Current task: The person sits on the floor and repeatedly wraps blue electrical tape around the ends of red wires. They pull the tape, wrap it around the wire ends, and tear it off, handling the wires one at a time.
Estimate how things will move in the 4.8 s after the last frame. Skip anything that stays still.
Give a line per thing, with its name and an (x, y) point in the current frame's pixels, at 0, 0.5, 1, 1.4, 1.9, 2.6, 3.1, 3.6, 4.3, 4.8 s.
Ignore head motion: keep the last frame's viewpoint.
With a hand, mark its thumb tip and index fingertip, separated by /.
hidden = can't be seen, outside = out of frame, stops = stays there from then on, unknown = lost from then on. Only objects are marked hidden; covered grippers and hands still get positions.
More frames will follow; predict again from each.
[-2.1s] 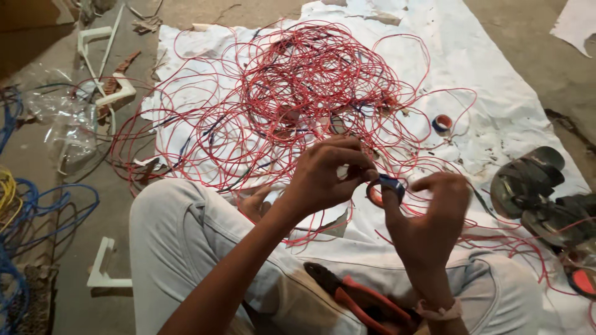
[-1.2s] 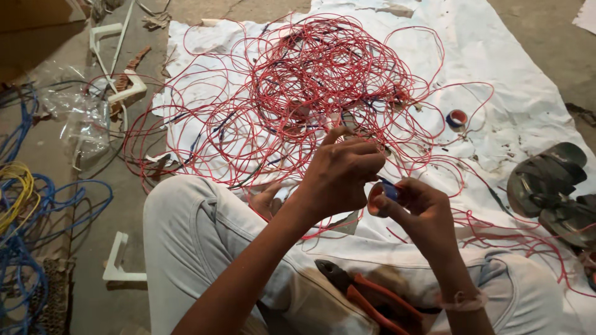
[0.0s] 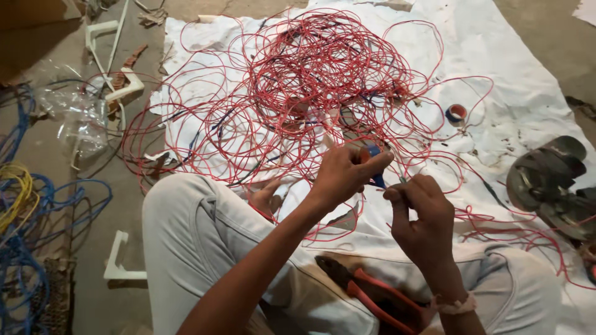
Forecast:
blue electrical tape roll: (372, 156) (390, 163) (379, 171) (401, 171) (373, 158) (392, 169) (374, 189) (387, 161) (380, 193) (369, 165)
red wire with taped joint: (383, 187) (396, 180) (391, 187) (407, 182) (391, 182) (405, 181) (383, 187) (398, 181) (391, 185) (385, 182)
left hand: (391, 156)/(367, 179) (379, 152)/(384, 170) (398, 169)/(380, 185) (389, 158)/(393, 174) (389, 154)/(371, 181) (405, 188)/(406, 177) (385, 169)/(373, 182) (393, 166)/(394, 182) (387, 169)/(388, 177) (385, 157)/(369, 178)
right hand: (393, 189)/(393, 191) (405, 181)/(404, 176) (398, 190)/(404, 187) (405, 182)/(412, 182) (398, 185)/(403, 180) (411, 178)/(410, 180) (392, 190)/(392, 180) (409, 189)/(408, 181) (402, 188)/(400, 178) (399, 189)/(398, 178)

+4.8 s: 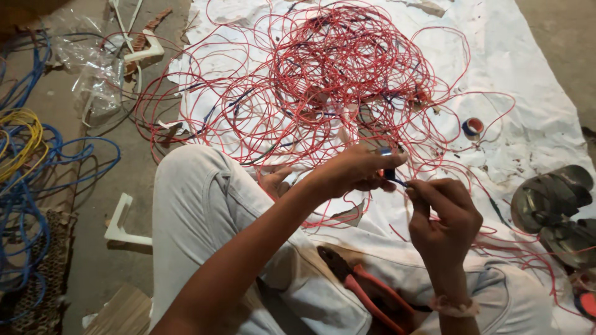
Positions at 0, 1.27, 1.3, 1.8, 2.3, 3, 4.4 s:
blue electrical tape roll: (386, 165) (388, 201) (389, 204) (413, 163) (388, 189) (389, 168) (412, 183)
red wire with taped joint: (401, 183) (401, 185) (401, 185) (418, 182) (403, 193) (405, 189) (409, 169)
left hand: (405, 159)/(384, 177) (395, 176)/(391, 185) (395, 177)/(392, 185) (430, 175)/(404, 183) (397, 174)/(390, 186) (414, 174)/(397, 187) (398, 163)/(393, 167)
right hand: (415, 192)/(416, 181) (422, 196)/(418, 182) (423, 195)/(419, 181) (413, 193)/(412, 184) (422, 202)/(414, 196) (421, 200)/(418, 189) (426, 187)/(417, 188)

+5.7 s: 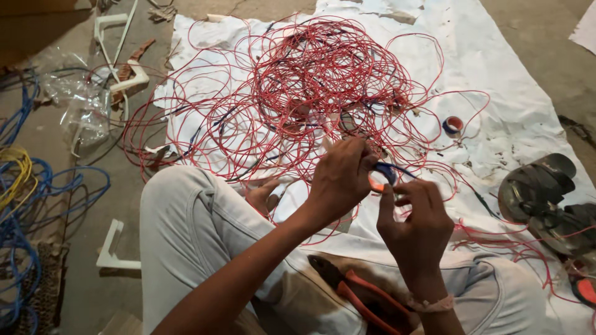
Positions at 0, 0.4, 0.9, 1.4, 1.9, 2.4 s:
blue electrical tape roll: (381, 178) (377, 187) (383, 187) (381, 188) (404, 167) (371, 181)
red wire with taped joint: (387, 166) (382, 172) (386, 181) (390, 174) (383, 180) (383, 173)
left hand: (374, 156)/(365, 159) (369, 165)/(360, 167) (377, 182)/(375, 172) (379, 172)/(366, 172) (359, 179)/(359, 174) (372, 164)/(369, 163)
right hand: (384, 187)/(402, 181) (380, 192)/(379, 194) (376, 200)/(388, 185) (381, 186)/(399, 183) (407, 201)/(404, 174) (398, 187)/(407, 191)

